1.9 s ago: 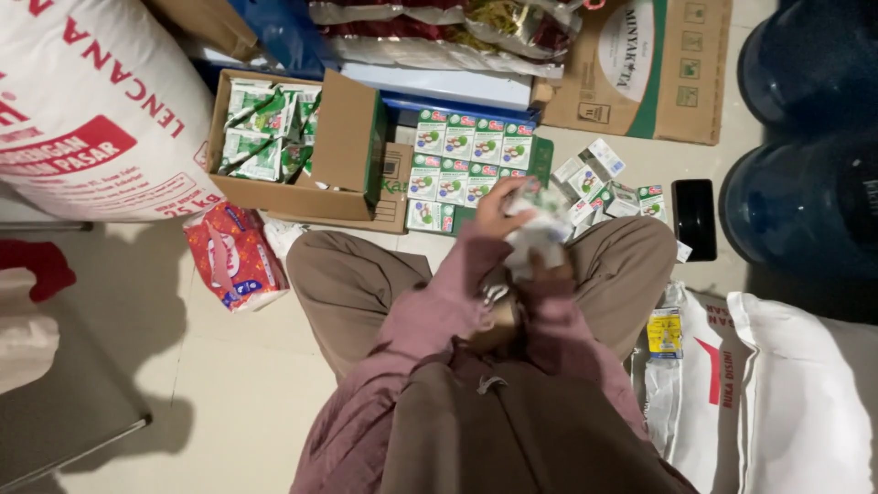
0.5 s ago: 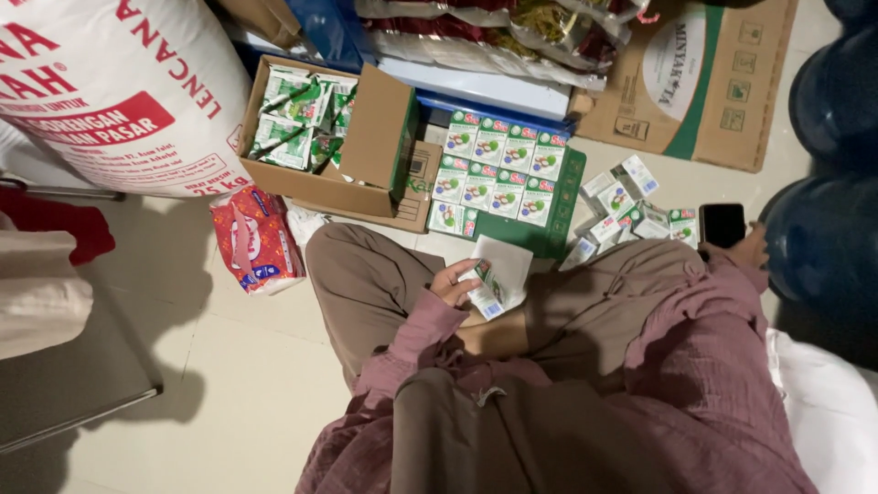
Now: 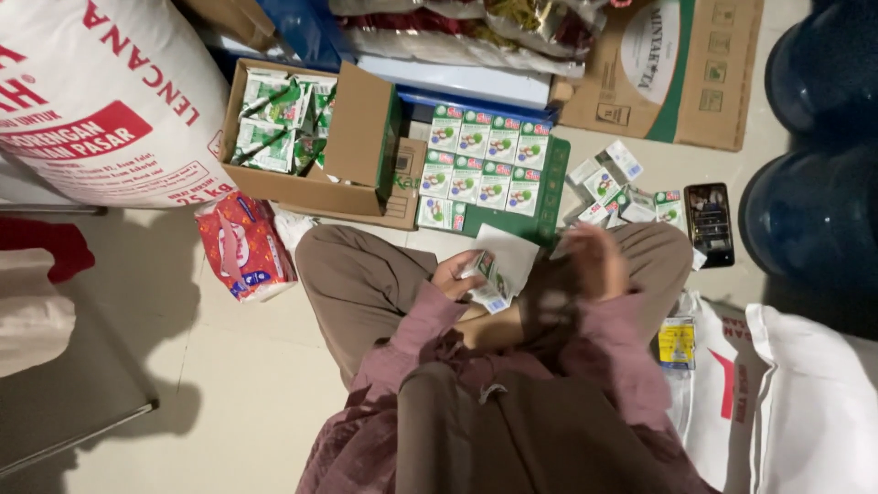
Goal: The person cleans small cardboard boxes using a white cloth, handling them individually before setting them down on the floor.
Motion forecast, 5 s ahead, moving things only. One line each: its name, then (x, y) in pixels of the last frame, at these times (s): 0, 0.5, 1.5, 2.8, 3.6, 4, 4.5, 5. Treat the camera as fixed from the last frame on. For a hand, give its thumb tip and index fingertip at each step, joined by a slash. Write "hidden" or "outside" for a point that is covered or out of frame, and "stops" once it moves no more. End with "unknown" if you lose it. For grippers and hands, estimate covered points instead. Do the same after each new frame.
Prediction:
small green and white carton: (487, 285) (480, 281) (490, 232) (471, 208) (477, 209) (501, 196) (485, 218) (487, 220)
white cloth: (509, 255) (532, 235) (602, 176) (487, 210) (494, 212) (518, 187) (497, 211) (504, 197)
left hand: (492, 284)/(493, 252) (469, 274)/(476, 250) (484, 215)/(500, 216) (454, 193)/(465, 174) (469, 183)/(486, 161) (519, 225)/(508, 173) (472, 198)/(502, 186) (474, 187)/(511, 185)
right hand: (595, 230)/(582, 224) (538, 242)/(538, 247) (606, 176)/(624, 169) (502, 268)/(481, 199) (495, 279)/(486, 197) (525, 237)/(521, 172) (480, 268)/(479, 198) (490, 228)/(502, 178)

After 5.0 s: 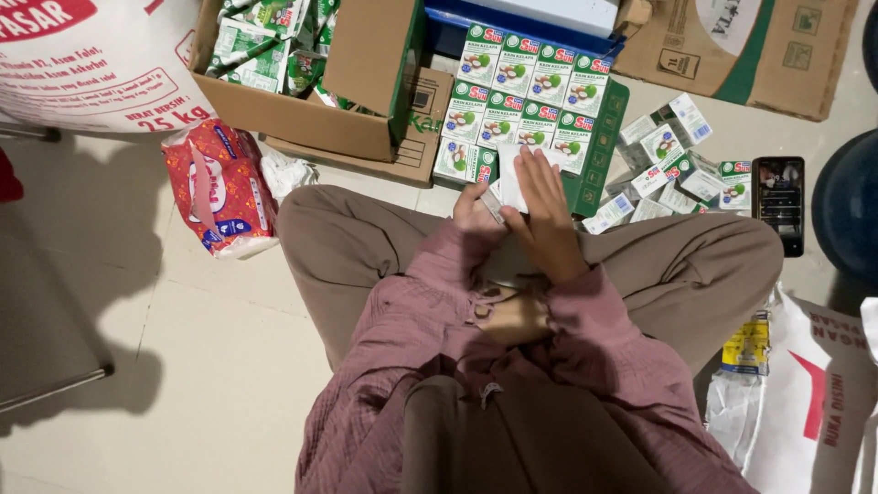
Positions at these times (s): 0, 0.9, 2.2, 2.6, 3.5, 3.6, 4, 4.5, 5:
small green and white carton: (495, 202) (496, 191) stops
white cloth: (516, 178) (514, 183) (531, 168) (525, 170) (523, 170) (526, 171) (523, 168) (526, 174) (517, 178)
left hand: (485, 165)/(524, 167) (478, 166)/(520, 162) (449, 187)/(504, 177) (453, 160)/(518, 171) (458, 174)/(511, 163) (460, 173)/(511, 161) (462, 178)/(509, 170) (459, 178)/(507, 168) (457, 180)/(510, 162)
right hand: (499, 211)/(516, 157) (507, 230)/(497, 170) (515, 209)/(514, 154) (509, 217)/(509, 154) (514, 214)/(511, 155) (507, 218)/(511, 156) (516, 206)/(518, 151) (511, 215)/(516, 157) (509, 220)/(502, 165)

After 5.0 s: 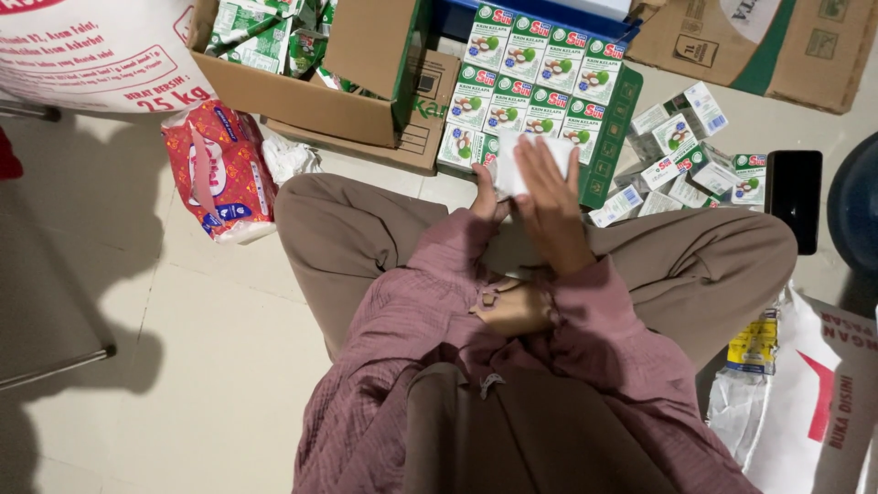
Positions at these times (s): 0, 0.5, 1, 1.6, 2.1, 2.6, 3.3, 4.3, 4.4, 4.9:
small green and white carton: (502, 176) (499, 175) (495, 173) (495, 179) (527, 190) (517, 201) (511, 200) (517, 199) (513, 196) (498, 193)
white cloth: (530, 163) (517, 172) (522, 185) (530, 196) (559, 173) (527, 170) (526, 173) (555, 186) (553, 187) (537, 202)
left hand: (467, 166)/(520, 148) (482, 159)/(534, 144) (510, 216)/(487, 134) (532, 228)/(474, 139) (555, 238)/(514, 152) (537, 232)/(520, 158) (532, 229)/(520, 158) (538, 231)/(527, 161) (529, 225)/(518, 157) (526, 223)/(496, 136)
right hand: (520, 206)/(514, 150) (506, 220)/(512, 155) (517, 246)/(519, 162) (541, 257)/(509, 194) (567, 195)/(548, 214) (539, 208)/(517, 174) (539, 208)/(519, 173) (566, 207)/(540, 173) (570, 218)/(540, 174) (552, 245)/(528, 196)

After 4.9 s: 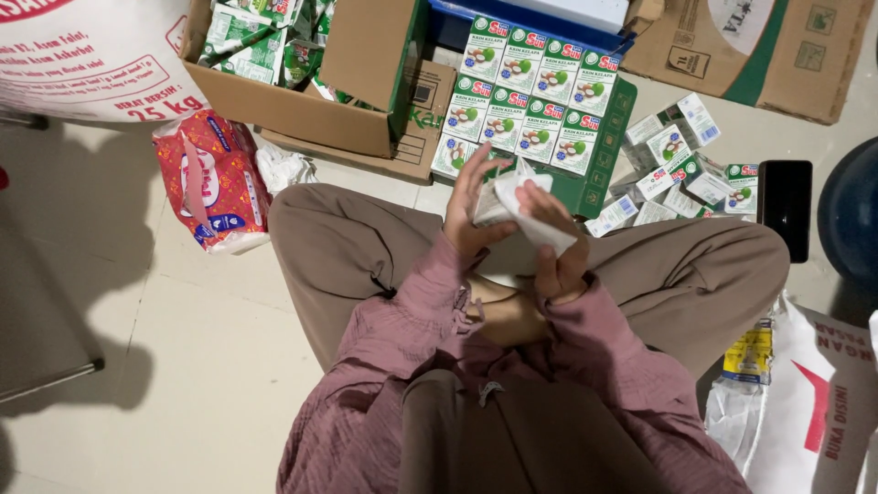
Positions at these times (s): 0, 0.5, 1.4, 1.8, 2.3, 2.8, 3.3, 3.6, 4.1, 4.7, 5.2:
small green and white carton: (494, 202) (498, 205) (492, 192) (495, 192) (486, 182) (520, 201) (501, 189) (477, 175) (503, 190) (525, 201) (483, 178)
white cloth: (532, 211) (531, 198) (533, 202) (534, 211) (524, 215) (575, 183) (545, 194) (550, 197) (545, 190) (564, 175) (551, 186)
left hand: (521, 232)/(491, 146) (525, 241)/(503, 165) (524, 222)/(476, 160) (520, 215)/(477, 160) (514, 208)/(459, 146) (548, 238)/(509, 164) (532, 226)/(480, 154) (512, 206)/(440, 143) (537, 229)/(478, 154) (557, 238)/(513, 163) (519, 205)/(457, 145)
right hand: (548, 254)/(523, 206) (545, 257)/(529, 191) (558, 245)/(541, 217) (509, 248)/(531, 201) (483, 244)/(522, 184) (571, 175)/(578, 171) (546, 206)/(549, 247) (574, 188)/(552, 210) (554, 209)/(538, 210) (584, 189)/(562, 188) (571, 179)/(547, 180)

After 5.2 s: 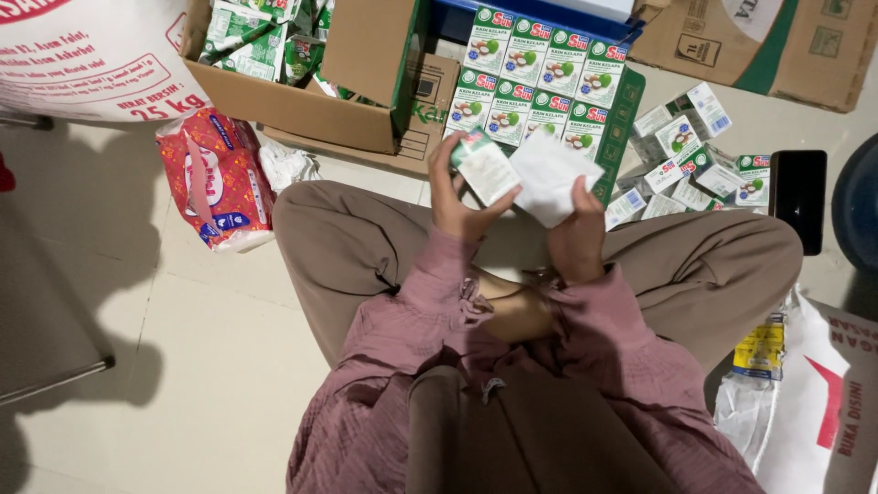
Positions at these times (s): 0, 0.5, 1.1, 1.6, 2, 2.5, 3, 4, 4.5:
small green and white carton: (484, 169) (502, 180) (515, 182) (516, 188) (517, 190) (522, 190) (537, 202) (512, 202) (507, 201)
white cloth: (553, 177) (547, 190) (558, 187) (571, 164) (539, 180) (551, 185) (571, 189) (537, 192) (542, 195)
left hand: (520, 196)/(457, 136) (535, 213)/(484, 150) (546, 205)/(494, 149) (544, 229)/(507, 146) (546, 219)/(502, 138) (547, 228)/(509, 151) (555, 242)/(528, 168) (543, 218)/(497, 153) (536, 223)/(490, 161)
right hand: (574, 170)/(550, 171) (555, 198)/(539, 204) (546, 181)/(536, 186) (581, 162)/(570, 172) (553, 206)/(524, 158) (542, 210)/(540, 162) (559, 197)/(550, 167) (549, 230)/(523, 179) (570, 233)/(522, 194)

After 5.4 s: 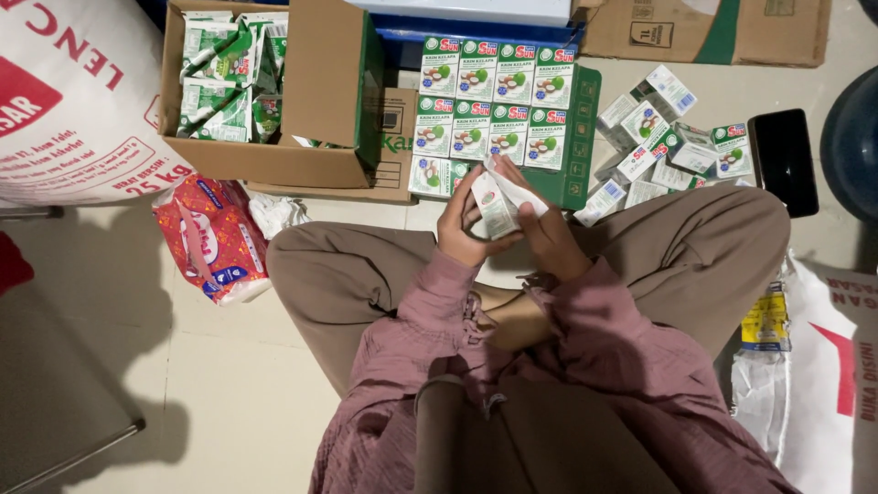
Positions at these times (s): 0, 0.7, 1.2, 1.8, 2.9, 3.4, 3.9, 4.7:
small green and white carton: (492, 207) (491, 99) (497, 98) (469, 100) (483, 101) (481, 105) (495, 95) (490, 99)
white cloth: (519, 193) (517, 81) (515, 75) (478, 100) (501, 89) (497, 130) (528, 92) (530, 112)
left hand: (524, 241)/(476, 168) (521, 136)/(465, 58) (516, 126)/(492, 61) (509, 134)/(480, 70) (506, 142)/(473, 73) (502, 133)/(479, 65) (512, 139)/(477, 60) (515, 136)/(471, 62)
right hand: (521, 207)/(494, 166) (518, 91)/(496, 112) (517, 84)/(492, 95) (494, 135)/(472, 90) (477, 161)/(480, 76) (484, 190)/(488, 106) (513, 91)/(514, 118) (543, 104)/(520, 111)

